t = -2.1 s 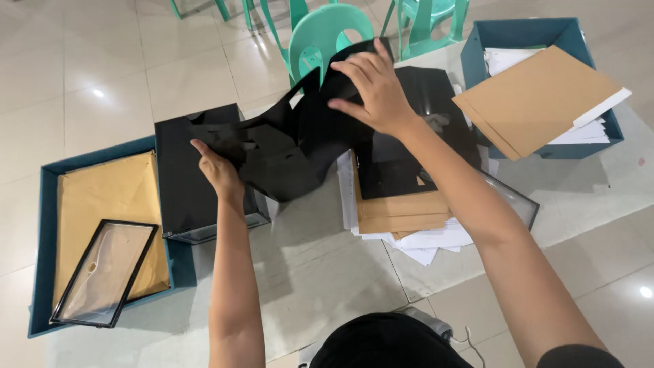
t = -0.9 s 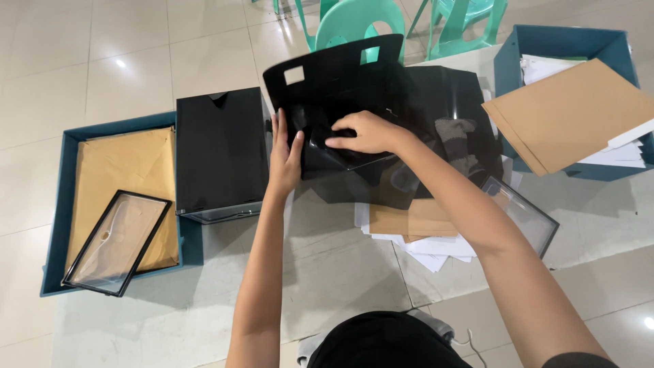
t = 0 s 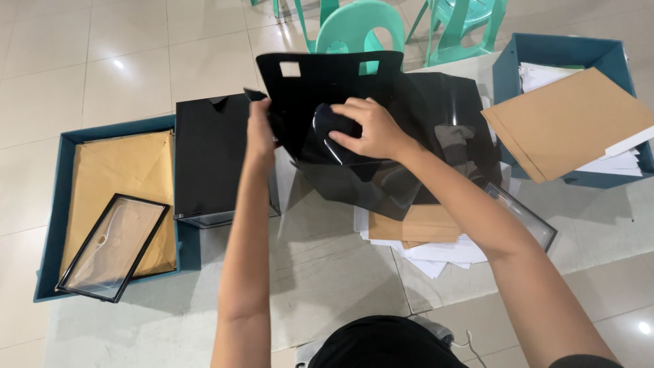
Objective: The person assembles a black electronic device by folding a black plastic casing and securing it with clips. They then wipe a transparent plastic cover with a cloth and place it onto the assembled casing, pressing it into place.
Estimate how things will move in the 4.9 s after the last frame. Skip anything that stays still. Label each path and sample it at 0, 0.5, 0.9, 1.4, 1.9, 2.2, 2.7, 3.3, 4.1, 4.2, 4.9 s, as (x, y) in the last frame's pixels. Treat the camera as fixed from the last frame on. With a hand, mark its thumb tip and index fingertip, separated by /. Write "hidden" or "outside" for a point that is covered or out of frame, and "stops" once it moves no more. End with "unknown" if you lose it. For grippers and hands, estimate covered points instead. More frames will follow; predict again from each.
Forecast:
black foldable plastic casing: (337, 131) (338, 128) (332, 128) (343, 125) (334, 142) (332, 143) (333, 146) (335, 146) (335, 141) (335, 145) (349, 139)
left hand: (261, 102)/(277, 99) (361, 164)/(355, 139) (315, 135)/(300, 120) (302, 136)/(296, 107) (298, 126)/(280, 105) (290, 124)/(276, 110) (294, 124)/(283, 106) (303, 123)/(273, 102) (312, 136)/(297, 120) (311, 134)/(283, 114) (321, 174)/(310, 125)
right hand: (333, 136)/(332, 109) (334, 119)/(329, 109) (331, 122)/(325, 104) (406, 94)/(393, 45) (385, 107)/(384, 98) (378, 129)/(358, 104) (365, 129)/(351, 101) (345, 110)/(322, 85) (346, 90)/(344, 73) (356, 106)/(358, 86) (390, 77)/(384, 65)

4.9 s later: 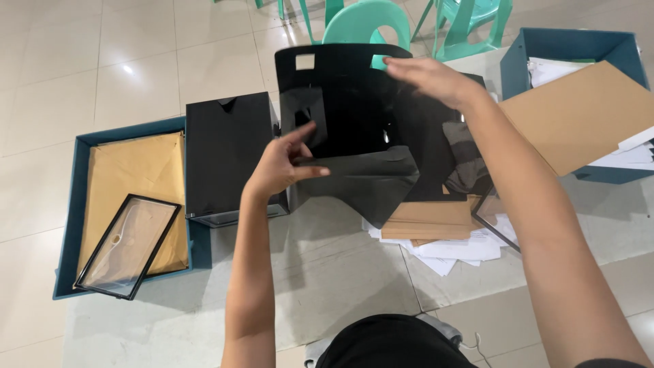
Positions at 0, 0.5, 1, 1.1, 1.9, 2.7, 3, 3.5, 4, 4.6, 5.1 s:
black foldable plastic casing: (350, 133) (347, 133) (346, 135) (348, 137) (358, 131) (361, 133) (357, 134) (365, 131) (356, 135) (357, 134) (351, 135)
left hand: (324, 169)/(312, 120) (313, 146)/(312, 144) (310, 135)/(297, 124) (311, 135)/(295, 124) (293, 119)/(283, 103) (292, 123)/(286, 107) (297, 130)/(278, 110) (318, 148)/(289, 116) (296, 140)/(286, 122) (311, 132)/(302, 114) (412, 180)/(384, 125)
right hand: (391, 70)/(385, 59) (357, 102)/(371, 67) (419, 60)/(415, 56) (403, 71)/(398, 67) (329, 148)/(323, 137) (324, 143)/(322, 128) (327, 128)/(326, 115) (327, 130)/(337, 119) (368, 100)/(367, 94) (387, 129)/(384, 108) (390, 114)/(381, 109)

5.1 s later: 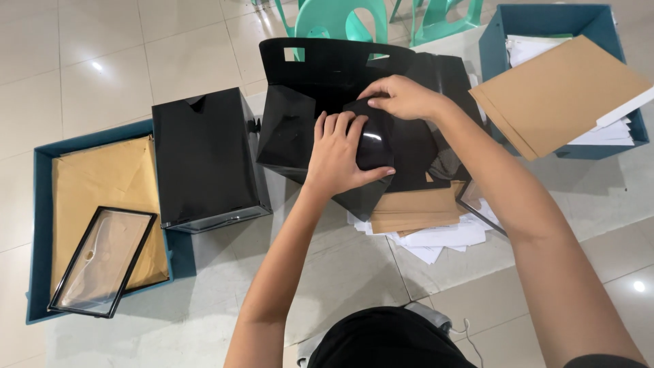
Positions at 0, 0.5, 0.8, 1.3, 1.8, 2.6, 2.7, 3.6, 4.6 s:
black foldable plastic casing: (329, 128) (331, 126) (328, 120) (335, 123) (347, 122) (355, 124) (354, 125) (346, 127) (343, 122)
left hand: (392, 171)/(361, 117) (389, 165)/(368, 132) (374, 144)/(340, 99) (293, 131)/(265, 108) (287, 125)/(280, 112) (314, 140)/(291, 117) (314, 140)/(291, 123) (292, 133)/(279, 139) (295, 129)/(289, 121)
right hand: (368, 104)/(359, 99) (368, 105)/(359, 96) (359, 108)/(356, 88) (374, 88)/(372, 74) (315, 110)/(318, 95) (324, 136)/(324, 86) (322, 132)/(324, 89) (314, 137)/(311, 125) (308, 128)/(308, 123)

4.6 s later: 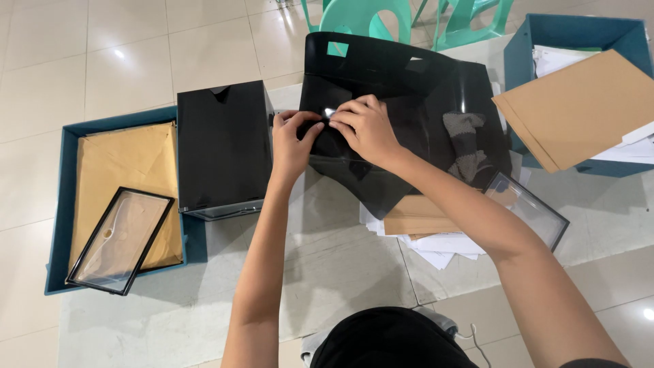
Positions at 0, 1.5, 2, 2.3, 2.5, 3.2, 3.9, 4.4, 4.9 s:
black foldable plastic casing: (370, 123) (364, 137) (362, 139) (355, 135) (355, 132) (362, 133) stops
left hand: (321, 127)/(316, 119) (293, 117)/(285, 100) (332, 129)/(328, 112) (385, 143)/(381, 106) (382, 135)/(380, 111) (373, 125)/(384, 109) (374, 128)/(383, 113) (382, 126)/(387, 110) (387, 130)/(384, 113)
right hand: (334, 128)/(334, 122) (330, 127)/(329, 123) (396, 128)/(399, 94) (402, 152)/(406, 108) (402, 146)/(405, 116) (405, 145)/(410, 128) (418, 131)/(415, 123) (415, 129)/(413, 128) (420, 119)/(421, 115)

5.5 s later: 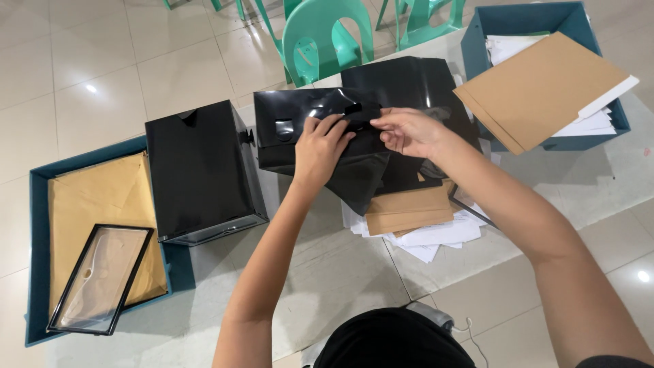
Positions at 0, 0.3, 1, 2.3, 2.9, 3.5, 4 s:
black foldable plastic casing: (327, 141) (327, 140) (328, 141) (331, 141) (334, 139) (333, 133) (321, 112)
left hand: (350, 134)/(345, 120) (350, 130)/(346, 126) (353, 132)/(348, 129) (356, 138)/(356, 132) (362, 136)/(359, 130) (342, 128)/(325, 104) (277, 125)/(258, 102)
right hand: (377, 121)/(386, 116) (374, 128)/(381, 112) (370, 130)/(366, 113) (372, 133)/(369, 122) (368, 138)/(373, 127) (366, 134)/(374, 131) (354, 154)/(394, 94)

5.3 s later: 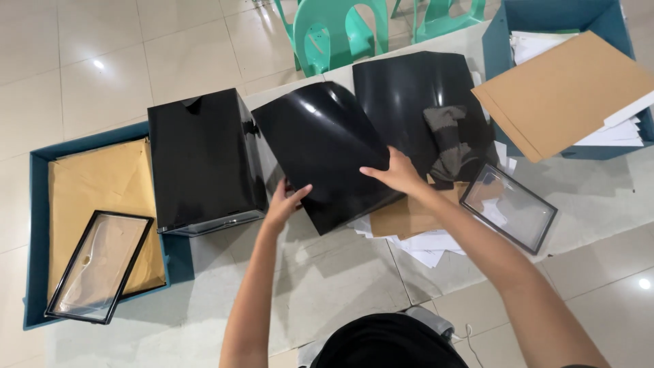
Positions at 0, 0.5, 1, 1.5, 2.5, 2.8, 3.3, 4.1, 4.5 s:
black foldable plastic casing: (327, 153) (310, 123) (345, 140) (333, 138) (298, 141) (299, 101) (314, 106) (312, 121) (305, 118)
left hand: (308, 188)/(287, 171) (290, 172)/(270, 148) (308, 196)/(291, 164) (322, 205)/(291, 169) (316, 167)/(244, 166) (295, 163)/(285, 150) (324, 161)/(303, 149) (344, 197)/(326, 157) (341, 201)/(292, 153)
right hand: (362, 172)/(378, 148) (373, 164)/(370, 137) (413, 104)/(397, 102) (382, 57)/(358, 60) (360, 137)/(360, 120) (354, 139)/(357, 127) (346, 142)/(364, 121) (336, 140)/(351, 116) (369, 129)/(372, 108)

